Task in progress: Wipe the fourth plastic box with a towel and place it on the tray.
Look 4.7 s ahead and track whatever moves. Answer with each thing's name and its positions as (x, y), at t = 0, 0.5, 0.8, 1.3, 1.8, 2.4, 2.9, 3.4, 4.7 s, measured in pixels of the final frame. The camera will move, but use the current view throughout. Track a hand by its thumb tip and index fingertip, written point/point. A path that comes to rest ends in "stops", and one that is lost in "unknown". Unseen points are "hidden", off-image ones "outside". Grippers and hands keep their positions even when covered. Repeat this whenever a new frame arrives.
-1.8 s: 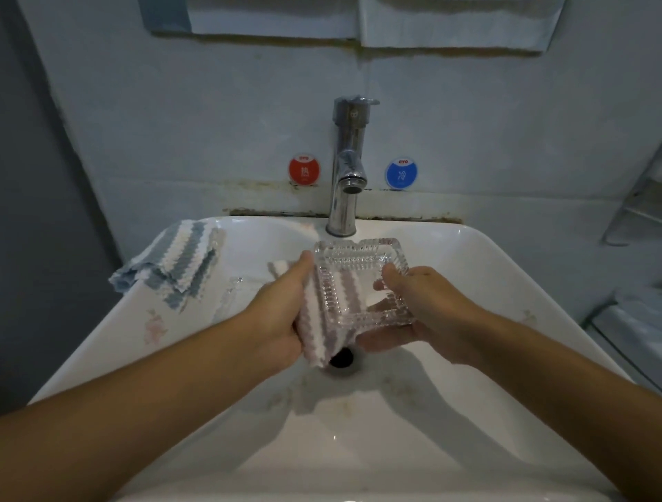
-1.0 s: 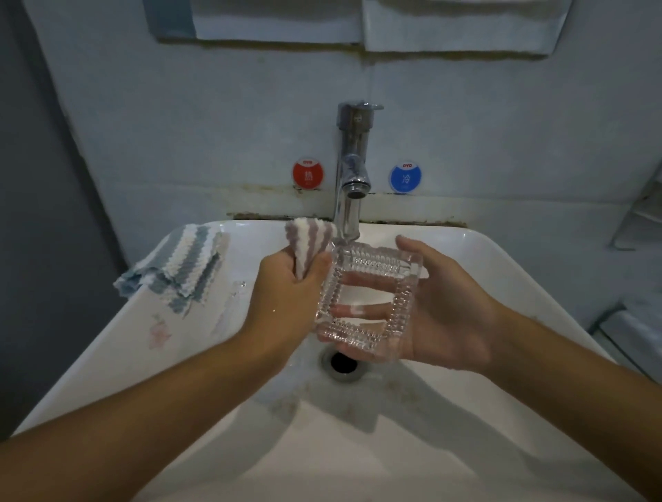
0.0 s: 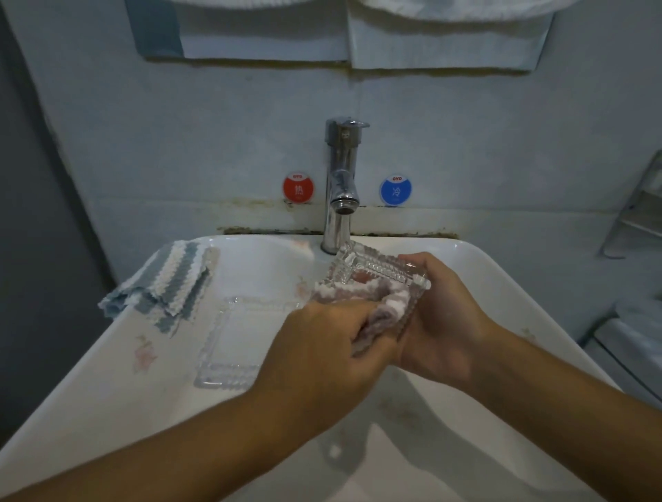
purple and white striped towel: (372, 302) (363, 294) (373, 313) (377, 307) (361, 316) (390, 290) (349, 291) (253, 276) (77, 380)
small clear ribbed square box: (374, 292) (375, 296) (375, 293) (375, 294) (374, 303) (370, 301) (364, 316) (368, 308) (357, 313)
left hand: (396, 319)/(387, 329) (396, 319)/(399, 310) (389, 336)/(355, 360) (399, 316)/(369, 350) (372, 345)/(347, 369) (396, 284)/(416, 308) (373, 299)/(381, 321) (232, 199)/(253, 247) (311, 292)/(298, 315)
right hand: (389, 260)/(333, 277) (387, 267)/(345, 284) (386, 265)/(347, 276) (387, 266)/(362, 283) (385, 270)/(355, 288) (388, 268)/(363, 294) (373, 280)/(337, 305) (408, 224)/(340, 276) (363, 293)/(322, 295)

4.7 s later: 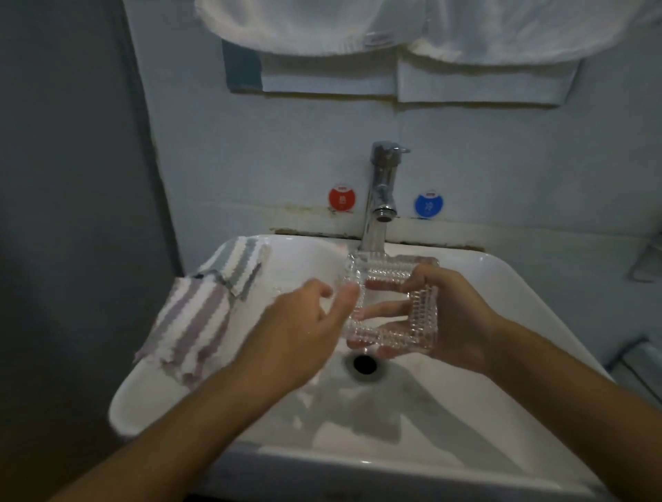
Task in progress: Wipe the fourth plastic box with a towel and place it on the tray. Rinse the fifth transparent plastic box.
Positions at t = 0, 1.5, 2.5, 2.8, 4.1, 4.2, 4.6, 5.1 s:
small clear ribbed square box: (391, 302) outside outside outside hidden hidden hidden hidden
large clear ribbed square box: (300, 323) (300, 323) (300, 323) (300, 323) (300, 323) (300, 323) (305, 328) (313, 328)
left hand: (357, 279)/(342, 300) outside outside outside (275, 301)/(296, 302) (269, 301)/(291, 301) (273, 301)/(288, 299) (275, 305)/(287, 305)
right hand: (397, 286)/(362, 286) outside outside outside (331, 319)/(345, 338) (323, 309)/(335, 322) (327, 317)/(330, 321) (341, 316)/(347, 322)

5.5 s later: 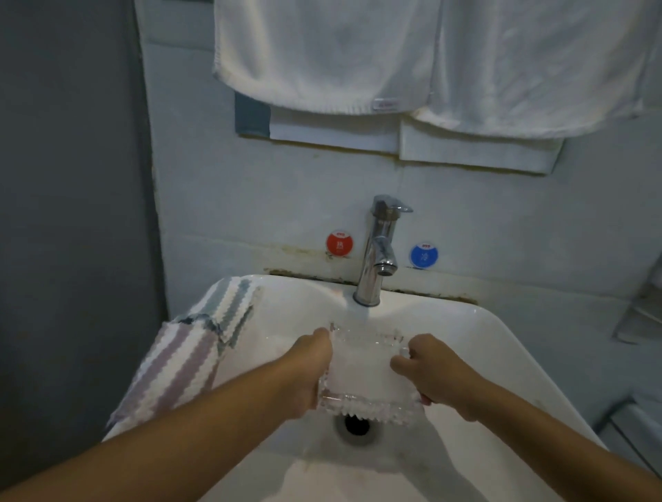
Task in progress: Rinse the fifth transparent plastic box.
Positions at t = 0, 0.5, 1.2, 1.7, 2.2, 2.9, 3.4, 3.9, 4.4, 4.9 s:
large clear ribbed square box: (367, 373) (382, 368) (384, 367) (381, 373) (376, 375) (378, 376) (381, 373) (384, 376) stops
left hand: (325, 331)/(341, 352) (325, 324)/(336, 343) (350, 267)/(347, 265) (400, 204)/(391, 205) (405, 199)/(392, 204) (402, 189)/(393, 189) (342, 276)/(334, 278) (359, 335)/(343, 335) (361, 336)/(350, 353) (360, 340)/(354, 353)
right hand: (391, 360)/(406, 371) (410, 328)/(398, 358) (424, 338)/(405, 354) (418, 343)/(403, 358) (417, 342)/(400, 362) (419, 343)/(400, 362) (424, 337)/(405, 362) (423, 340)/(404, 360) (420, 334)/(406, 360) (423, 330)/(407, 357)

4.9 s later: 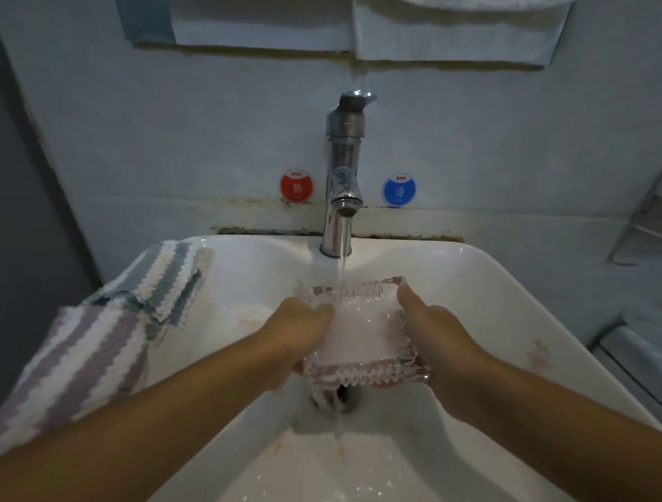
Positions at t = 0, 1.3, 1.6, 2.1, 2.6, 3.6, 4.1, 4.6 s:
large clear ribbed square box: (362, 333) (370, 316) (372, 314) (368, 314) (367, 312) (355, 304) (345, 309) (341, 332)
left hand: (329, 299)/(324, 315) (327, 350)/(354, 335) (334, 311)/(348, 320) (337, 289)/(327, 324) (347, 290)/(333, 292) (341, 291)/(329, 308) (316, 304)/(318, 308) (348, 317)/(316, 286)
right hand: (402, 279)/(386, 311) (410, 270)/(380, 302) (411, 270)/(380, 298) (414, 269)/(382, 296) (414, 266)/(382, 292) (367, 293)/(354, 303) (359, 343)/(341, 321) (342, 344)/(346, 333)

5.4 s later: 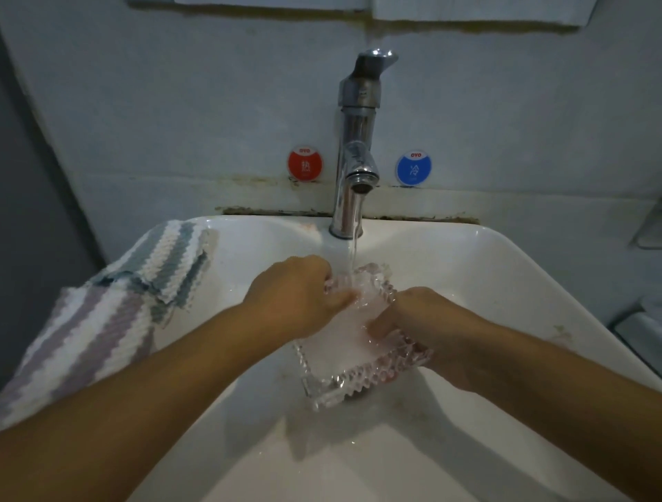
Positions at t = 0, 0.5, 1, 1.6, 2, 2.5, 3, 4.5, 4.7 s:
large clear ribbed square box: (355, 335) (354, 328) (356, 327) (376, 317) (386, 303) (384, 292) (363, 287) (364, 277) (360, 269)
left hand: (357, 287)/(324, 299) (337, 284)/(337, 272) (343, 274)/(351, 275) (352, 292)/(349, 311) (324, 318)/(345, 313) (352, 298)/(356, 298) (337, 281)/(342, 266) (353, 284)/(340, 278) (343, 302)/(341, 278)
right hand: (369, 343)/(360, 331) (381, 312)/(373, 307) (390, 304)/(380, 301) (399, 292)/(397, 288) (412, 279)/(407, 278) (414, 274)/(407, 272) (395, 287)/(403, 285) (358, 304)/(375, 266) (357, 310)/(365, 265)

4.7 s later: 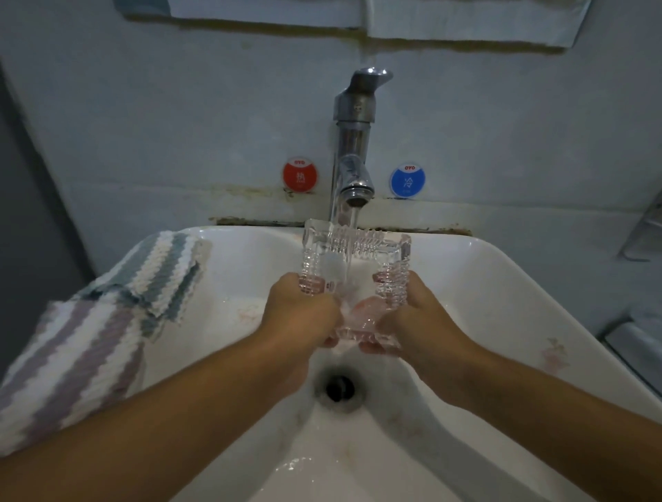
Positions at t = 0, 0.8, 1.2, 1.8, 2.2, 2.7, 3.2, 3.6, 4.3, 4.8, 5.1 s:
large clear ribbed square box: (355, 282) (358, 282) (365, 285) (351, 283) (356, 293) (358, 290) (348, 281) (344, 287) (376, 325) stops
left hand: (338, 315)/(335, 290) (362, 303)/(339, 293) (370, 309)/(368, 296) (337, 295)/(342, 292) (326, 261)/(329, 279) (333, 258)/(336, 269) (313, 255)/(325, 264) (314, 266)/(323, 277) (338, 317)/(338, 331) (339, 321)/(353, 334) (347, 315)/(346, 327)
right hand: (352, 323)/(359, 277) (352, 313)/(368, 287) (391, 301)/(383, 284) (357, 321)/(359, 290) (373, 294)/(361, 309) (360, 323)/(354, 309) (358, 329)/(335, 315) (347, 327)/(327, 314) (413, 318)/(399, 323) (405, 312)/(396, 316) (405, 307)/(394, 313)

